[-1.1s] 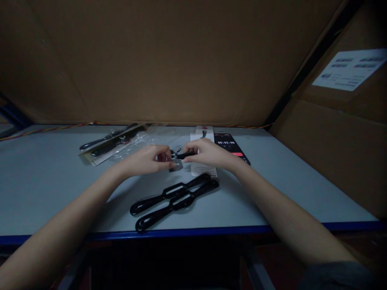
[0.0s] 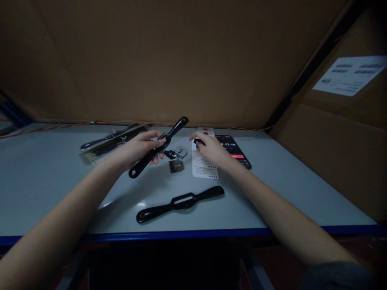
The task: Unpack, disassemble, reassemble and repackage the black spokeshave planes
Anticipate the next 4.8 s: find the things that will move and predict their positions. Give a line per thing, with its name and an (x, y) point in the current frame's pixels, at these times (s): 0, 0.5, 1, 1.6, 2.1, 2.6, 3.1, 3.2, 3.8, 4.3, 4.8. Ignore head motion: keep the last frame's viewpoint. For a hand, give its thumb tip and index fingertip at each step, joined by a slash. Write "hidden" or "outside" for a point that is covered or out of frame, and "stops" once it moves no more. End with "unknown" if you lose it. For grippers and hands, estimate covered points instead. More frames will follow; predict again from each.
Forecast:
black spokeshave plane: (160, 146) (161, 148) (164, 148) (170, 151) (173, 154) (172, 154) (169, 156) (170, 157) (173, 159) (176, 161) (165, 152)
steel spokeshave blade: (181, 152) (181, 150) (186, 134) (171, 145) (178, 149) (174, 149) (170, 151) (172, 152) (173, 155) (170, 152) (167, 150)
black cap iron: (198, 142) (191, 147) (190, 148) (187, 149) (191, 145) (190, 148) (188, 141) (188, 140) (183, 149) (178, 158) (165, 150)
left hand: (168, 143)/(165, 144) (164, 146)/(164, 142) (165, 145)/(170, 142) (173, 145)/(175, 144) (174, 150)/(176, 147) (171, 147)/(176, 142) (171, 153)/(172, 147) (172, 153)/(172, 149) (174, 151)/(179, 152) (177, 153)/(183, 154) (167, 149)/(169, 147)
right hand: (198, 144)/(190, 141) (181, 150)/(187, 151) (188, 131)/(193, 141) (169, 151)/(182, 157) (178, 144)/(184, 152) (174, 150)/(183, 157) (183, 145)/(180, 137) (183, 145)/(181, 134) (180, 144)/(180, 144) (175, 152)/(179, 151) (187, 151)/(189, 149)

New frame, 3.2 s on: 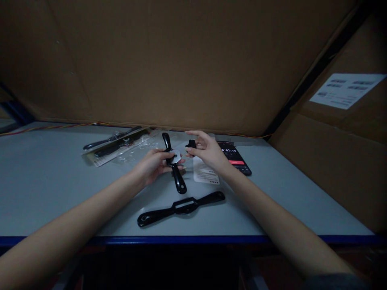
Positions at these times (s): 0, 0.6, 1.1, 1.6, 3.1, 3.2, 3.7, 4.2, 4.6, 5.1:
black cap iron: (191, 145) (186, 153) (180, 162) (169, 154) (179, 162) (179, 163) hidden hidden hidden (180, 161)
small silver thumb screw: hidden hidden hidden (188, 155) (181, 160) (180, 160) hidden hidden hidden (181, 158)
left hand: (175, 157)/(176, 153) (178, 155)/(182, 156) (181, 157)/(187, 158) (171, 153)/(173, 150) (180, 167)/(181, 158) (180, 168)/(182, 158) (181, 167)/(181, 158) (183, 166)/(181, 156) (184, 167)/(184, 157) (182, 164)/(183, 156)
right hand: (187, 149)/(185, 138) (184, 149)/(184, 148) (178, 156)/(182, 156) (190, 155)/(191, 153) (183, 159)/(178, 160) (183, 160)/(177, 161) (181, 160)/(176, 160) (178, 158)/(176, 157) (176, 155)/(181, 157) (177, 153)/(178, 158)

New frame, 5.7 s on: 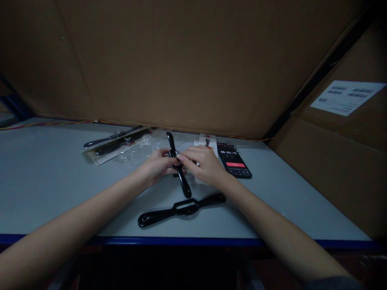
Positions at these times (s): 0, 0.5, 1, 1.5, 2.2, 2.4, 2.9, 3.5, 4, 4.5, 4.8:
right hand: (181, 158)/(183, 165) (183, 153)/(187, 161) (185, 152)/(187, 160) (184, 152)/(186, 161) (186, 154)/(181, 154) (186, 160)/(179, 157) (182, 157)/(182, 165) (186, 159)/(179, 160) (181, 160)/(184, 161) (184, 160)/(181, 155) (182, 159)/(185, 156)

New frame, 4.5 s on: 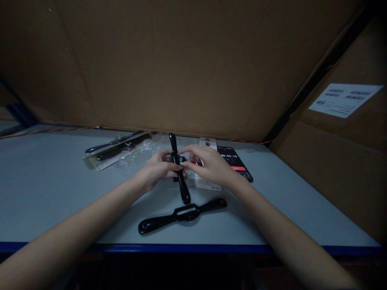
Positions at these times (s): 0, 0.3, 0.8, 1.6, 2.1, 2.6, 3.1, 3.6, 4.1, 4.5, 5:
black spokeshave plane: (178, 165) (179, 164) (176, 154) (150, 154) (174, 162) (190, 165) (186, 157) (180, 152) (175, 143) (160, 128) (166, 146)
clear plastic blister shell: (141, 151) (141, 151) (141, 151) (141, 151) (141, 151) (142, 153) (179, 142) (180, 147) (177, 140) (156, 128) (164, 148)
white and yellow backing card: (209, 153) (209, 153) (209, 153) (209, 153) (209, 153) (209, 153) (209, 153) (209, 153) (209, 153) (207, 156) (206, 140)
small silver thumb screw: (183, 161) (183, 158) (183, 152) hidden hidden hidden hidden hidden hidden hidden hidden
left hand: (184, 169)/(182, 156) (185, 171)/(184, 156) (182, 160)/(180, 143) (166, 148)/(162, 140) (185, 174)/(187, 151) (155, 151)/(146, 141) (165, 144)/(169, 140) (171, 162)/(175, 147) (170, 153)/(172, 140) (166, 140)/(162, 130) (171, 151)/(168, 141)
right hand: (184, 164)/(181, 159) (182, 164)/(185, 161) (185, 151)/(190, 146) (188, 168)/(191, 166) (193, 139)/(187, 149) (210, 132)/(210, 144) (212, 132)/(212, 141) (207, 131)/(204, 137) (221, 125)/(228, 116) (203, 162)/(215, 149) (216, 135)/(210, 136)

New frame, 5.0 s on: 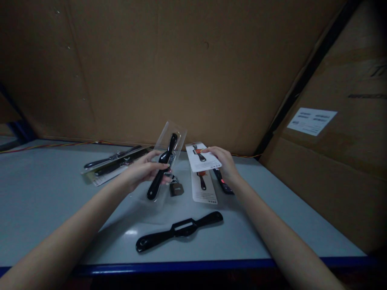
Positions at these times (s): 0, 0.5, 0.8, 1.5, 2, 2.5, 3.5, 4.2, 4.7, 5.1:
black spokeshave plane: (165, 162) (164, 169) (159, 179) (154, 183) (155, 183) (155, 199) hidden (128, 158) (135, 162) (138, 168)
clear plastic blister shell: (164, 164) (164, 170) (159, 183) (154, 187) (155, 188) (153, 206) hidden (128, 160) (134, 164) (138, 169)
white and yellow backing card: (201, 156) (230, 137) (232, 157) (240, 155) (230, 158) (202, 176) (151, 163) (131, 162) (134, 168) (139, 173)
left hand: (170, 166)/(167, 157) (166, 177)/(171, 163) (157, 187)/(168, 174) (149, 191)/(164, 177) (151, 192)/(167, 177) (174, 196)/(182, 187) (162, 158)/(160, 153) (138, 153)/(143, 146) (150, 162)/(144, 155) (154, 165)/(152, 155)
right hand: (210, 151)/(205, 152) (243, 133)/(238, 134) (220, 145)/(215, 147) (216, 149)/(210, 147) (211, 151)/(204, 148) (179, 172)/(179, 155) (193, 164)/(192, 161) (188, 168)/(189, 169) (190, 167)/(191, 169) (188, 184)/(189, 181)

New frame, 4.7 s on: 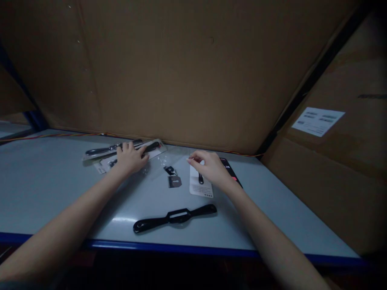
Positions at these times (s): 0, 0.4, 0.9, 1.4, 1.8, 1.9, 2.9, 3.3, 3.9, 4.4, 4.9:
black spokeshave plane: (179, 216) (179, 216) (179, 216) (178, 216) (181, 213) (181, 211) (156, 161) (157, 163) (159, 168) (166, 173) (170, 174)
clear plastic blister shell: (135, 155) (139, 160) (140, 162) (140, 162) (144, 157) (141, 162) hidden hidden (138, 163) stops
white and yellow backing card: (135, 159) (140, 164) (140, 165) (140, 165) (143, 161) (142, 165) hidden hidden (136, 165) stops
steel spokeshave blade: (175, 181) (175, 181) (175, 179) (174, 176) (174, 175) (174, 175) (174, 175) (177, 173) (178, 185) (180, 169) (174, 173)
left hand: (151, 154)/(146, 147) (154, 157)/(153, 148) (177, 185)/(177, 174) (167, 177)/(170, 166) (155, 157)/(160, 151) (149, 154)/(152, 146) (167, 154)/(167, 157) (164, 156)/(165, 156) (166, 160)/(168, 161) (172, 162)/(177, 166) (178, 171)/(179, 167)
right hand: (188, 161)/(189, 163) (185, 176)/(186, 174) (191, 172)/(194, 173) (198, 223)/(196, 207) (197, 211)/(198, 203) (196, 208)/(197, 201) (187, 163)/(189, 160) (171, 179)/(173, 168) (179, 192)/(183, 180) (175, 173)/(179, 166) (171, 172)/(177, 159)

